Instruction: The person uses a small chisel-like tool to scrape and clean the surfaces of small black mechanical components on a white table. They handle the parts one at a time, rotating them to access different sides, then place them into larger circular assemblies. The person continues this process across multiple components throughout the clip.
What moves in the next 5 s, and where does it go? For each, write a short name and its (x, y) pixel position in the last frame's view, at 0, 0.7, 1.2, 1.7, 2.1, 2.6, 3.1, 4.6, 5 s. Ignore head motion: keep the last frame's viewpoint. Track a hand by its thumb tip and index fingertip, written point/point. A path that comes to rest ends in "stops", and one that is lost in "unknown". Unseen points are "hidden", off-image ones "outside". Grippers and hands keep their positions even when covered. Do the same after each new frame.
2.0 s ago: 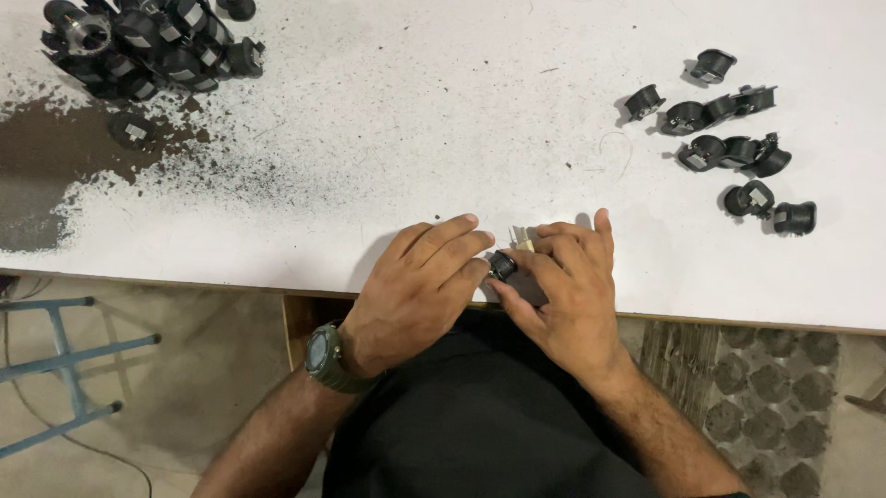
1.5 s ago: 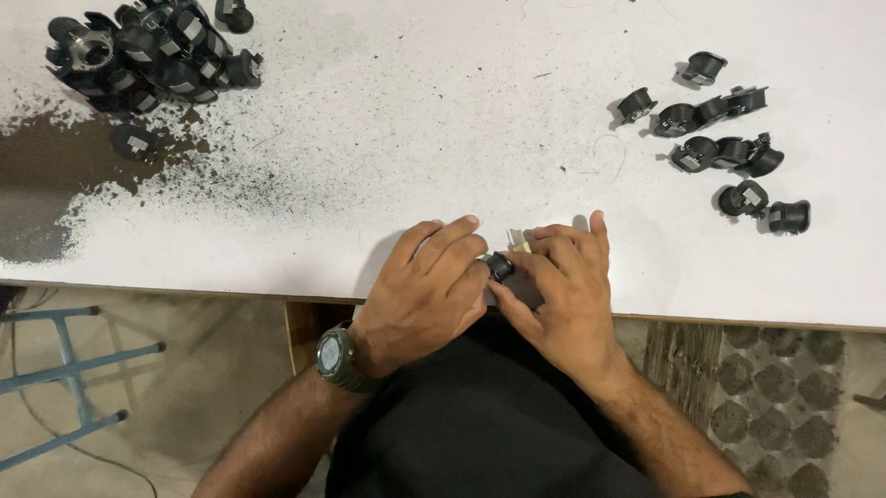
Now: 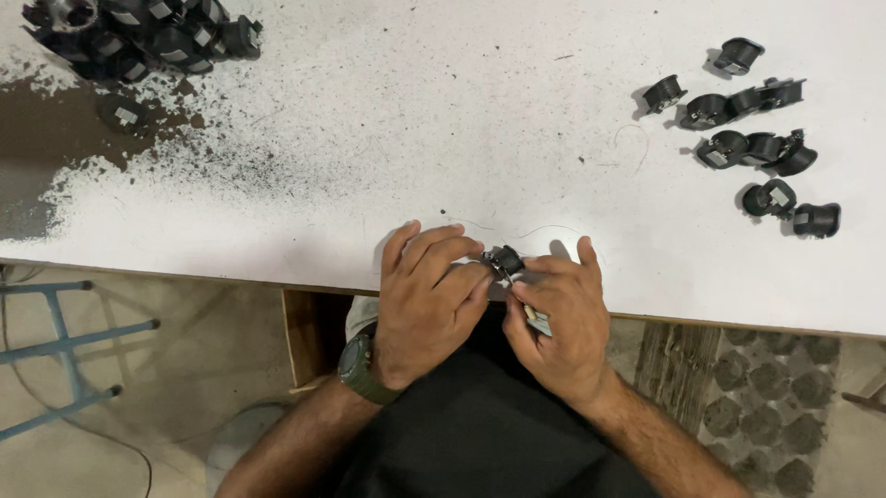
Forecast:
small scraper blade with cream handle: (530, 314) (518, 295) (530, 238) (532, 241) (531, 245) (524, 250) (522, 256) (513, 309) (520, 314)
small black bobbin: (505, 260) (500, 259) (501, 259) (500, 260) (500, 263) (493, 265) (492, 273) (499, 266) (499, 266)
left hand: (483, 280)/(482, 276) (476, 279)/(474, 273) (469, 273)/(471, 261) (469, 276)/(468, 249) (471, 271)/(471, 267) (479, 275)/(473, 279) (461, 261)/(459, 251) (470, 278)/(468, 265) (474, 276)/(472, 270)
right hand: (513, 298)/(520, 292) (508, 296)/(504, 290) (502, 282)/(516, 250) (502, 285)/(518, 254) (499, 287)/(515, 257) (494, 292)/(511, 261) (494, 297)/(508, 267) (499, 306)/(511, 293) (501, 297)/(505, 289)

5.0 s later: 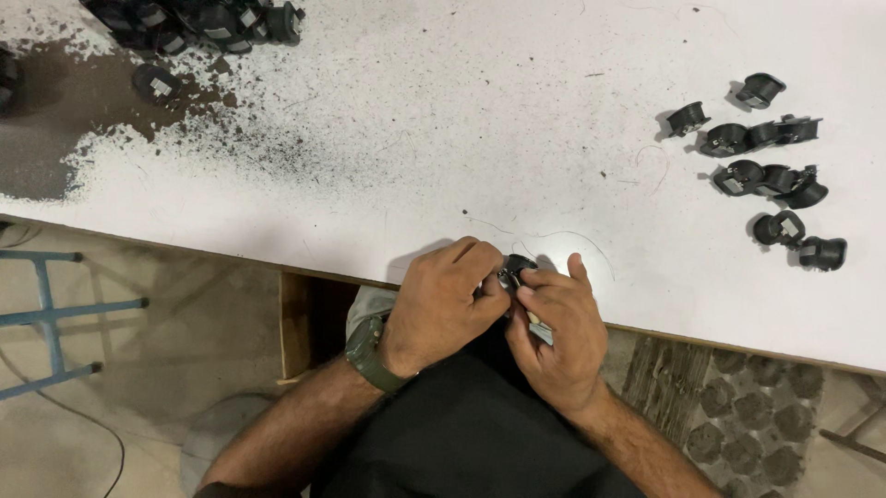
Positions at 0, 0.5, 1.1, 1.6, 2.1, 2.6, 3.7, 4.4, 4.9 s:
small scraper blade with cream handle: (533, 320) (744, 279) (760, 77) (385, 360) (509, 289) (517, 271) (603, 232) (578, 240) (602, 264)
small black bobbin: (516, 271) (585, 233) hidden hidden hidden hidden hidden hidden hidden
black spoked stator with metal hub: (215, 8) (215, 8) (215, 8) (215, 8) (385, 56) (427, 114) (411, 186) (377, 191) (512, 272)
black spoked stator with metal hub: hidden hidden hidden hidden hidden (428, 139) (409, 204) (375, 191) (375, 191)
black spoked stator with metal hub: hidden hidden hidden hidden hidden (428, 157) (407, 215) (384, 210) (369, 206)
small black bobbin: (284, 24) (284, 24) (284, 24) (284, 24) (414, 53) (527, 38) stops
small black bobbin with metal tab: (156, 84) (156, 84) (156, 84) (156, 84) (156, 84) (180, 87) (384, 43) stops
left hand: (491, 278)/(491, 272) (486, 273)/(487, 241) (363, 259)/(361, 245) (256, 22)/outside (427, 92)/(379, 24) (211, 91)/(155, 63) (404, 244)/(405, 79) (418, 248)/(342, 111) (527, 324)/(531, 203)
right hand: (514, 302)/(522, 293) (703, 275)/(743, 270) (767, 88)/(773, 80) (393, 371)/(410, 355) (506, 297)/(508, 298) (515, 280)/(519, 274) (599, 243)/(593, 242) (573, 250)/(587, 242) (591, 272)/(617, 258)

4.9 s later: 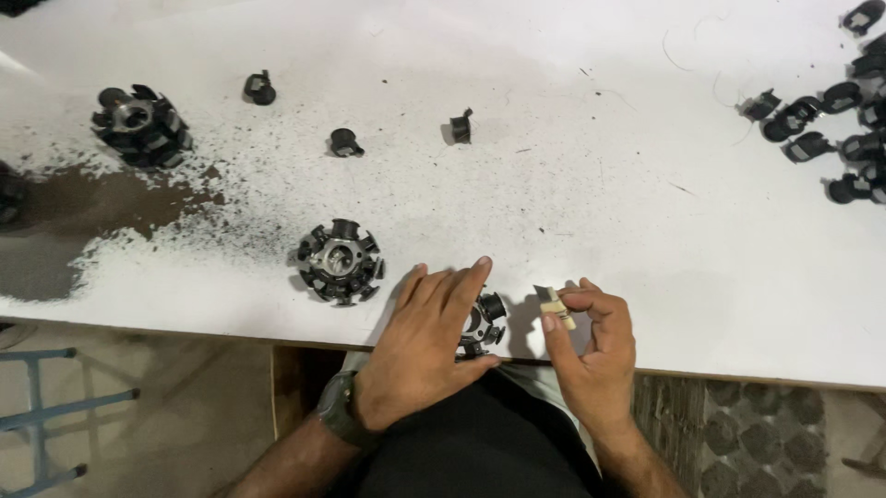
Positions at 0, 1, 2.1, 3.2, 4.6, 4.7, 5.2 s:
small scraper blade with cream handle: (555, 307) (506, 332) (505, 331) (508, 322) (495, 331) (493, 332) (488, 324)
left hand: (494, 371)/(480, 260) (476, 328)/(466, 306) (472, 322)/(466, 315) (466, 305)/(455, 291) (464, 330)/(457, 313) stops
right hand: (547, 316)/(568, 300) (499, 336)/(511, 322) (498, 333)/(506, 322) (499, 320)/(507, 311) (490, 337)/(497, 329) stops

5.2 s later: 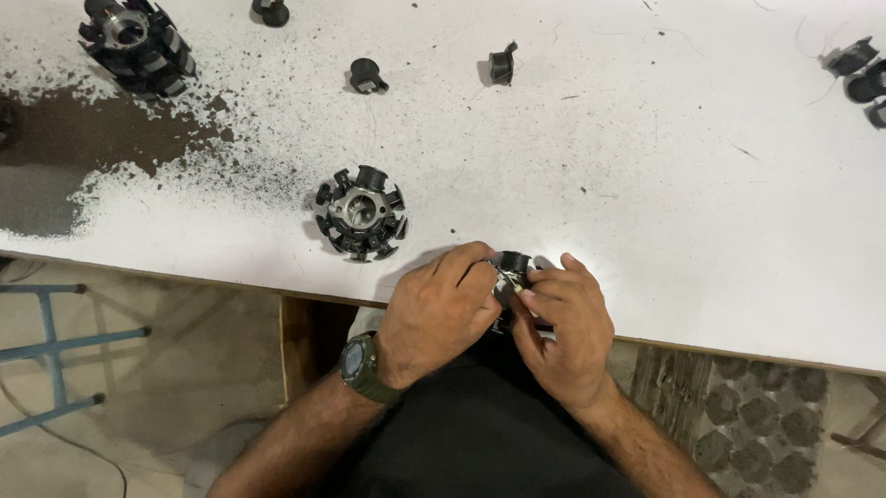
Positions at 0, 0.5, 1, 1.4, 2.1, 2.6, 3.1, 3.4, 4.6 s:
small scraper blade with cream handle: (518, 288) (644, 223) (571, 276) (529, 289) (531, 285) (516, 296) (523, 296) (525, 298) (531, 292)
black spoked stator with metal hub: (501, 289) (576, 232) (635, 182) stops
black spoked stator with metal hub: (361, 212) (366, 211) (482, 284) stops
left hand: (486, 289)/(484, 275) (423, 245)/(370, 177) (508, 329)/(515, 216) (486, 289)/(469, 283) (490, 286)/(481, 260) (481, 290)/(480, 275) (484, 284)/(477, 279) (486, 282)/(479, 278) (490, 278)/(484, 269)
right hand: (511, 299)/(523, 293) (631, 222)/(652, 220) (568, 287)/(591, 275) (517, 290)/(528, 279) (519, 291)/(531, 277) (506, 301)/(514, 285) (514, 301)/(523, 286) (515, 300)/(525, 289) (520, 296)/(532, 284)

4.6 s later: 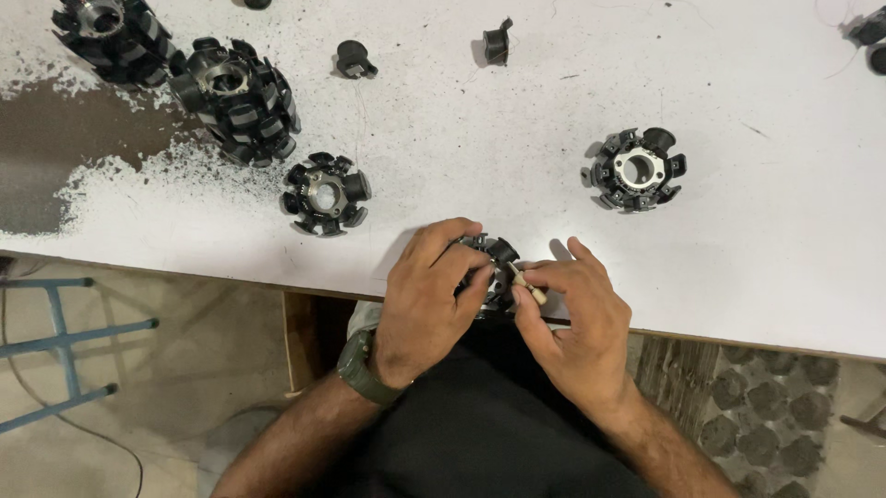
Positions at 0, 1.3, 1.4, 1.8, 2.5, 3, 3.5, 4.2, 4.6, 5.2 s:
left hand: (487, 272)/(480, 263) (474, 277)/(467, 273) (476, 274)/(471, 269) (482, 271)/(478, 263) (476, 265)/(472, 239) (465, 261)/(466, 241) (472, 264)/(479, 244) (471, 264)/(469, 250) (472, 269)/(470, 252) (466, 276)/(467, 260)
right hand: (517, 290)/(530, 278) (515, 295)/(525, 282) (513, 296)/(524, 283) (515, 290)/(523, 282) (520, 272)/(532, 265) (511, 271)/(523, 263) (509, 271)/(521, 261) (499, 294)/(509, 283) stops

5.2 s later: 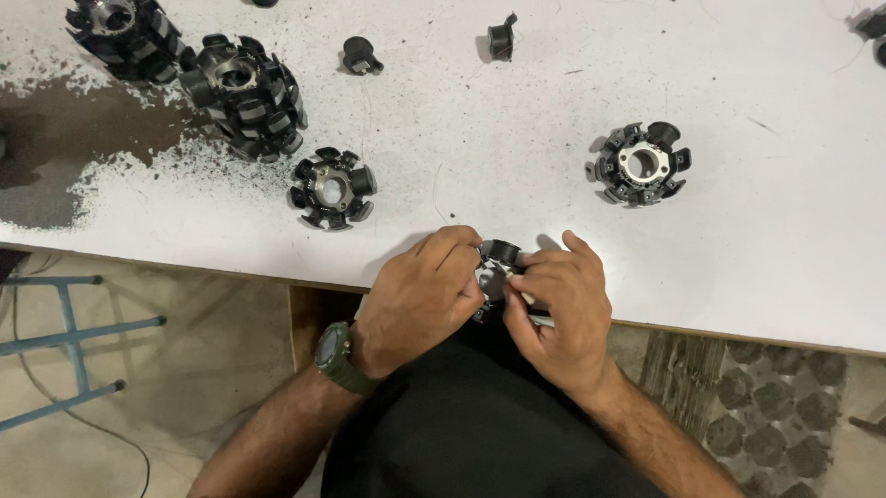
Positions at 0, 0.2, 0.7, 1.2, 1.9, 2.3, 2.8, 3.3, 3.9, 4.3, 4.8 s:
small scraper blade with cream handle: (518, 286) (513, 281) (614, 245) (610, 247) (537, 257) (525, 281) (525, 284) (534, 279) (527, 280) stops
black spoked stator with metal hub: (490, 279) (490, 280) (585, 249) (699, 190) stops
black spoked stator with metal hub: (332, 190) (332, 190) (332, 190) (432, 250) (482, 269) stops
left hand: (473, 274)/(473, 258) (474, 274)/(474, 258) (375, 219)/(305, 184) (480, 279)/(418, 194) (497, 280)/(485, 251) (487, 274)/(485, 256) (483, 282)/(480, 269) (488, 270)/(479, 263) (482, 269)/(476, 262) (484, 279)/(478, 272) (485, 282)/(483, 266)
right hand: (507, 289)/(514, 280) (506, 285)/(512, 278) (599, 243)/(615, 234) (606, 262)/(628, 253) (526, 264)/(538, 251) (518, 286)/(529, 271) (513, 285)/(518, 271) (523, 281)/(535, 266) (516, 282)/(525, 267) stops

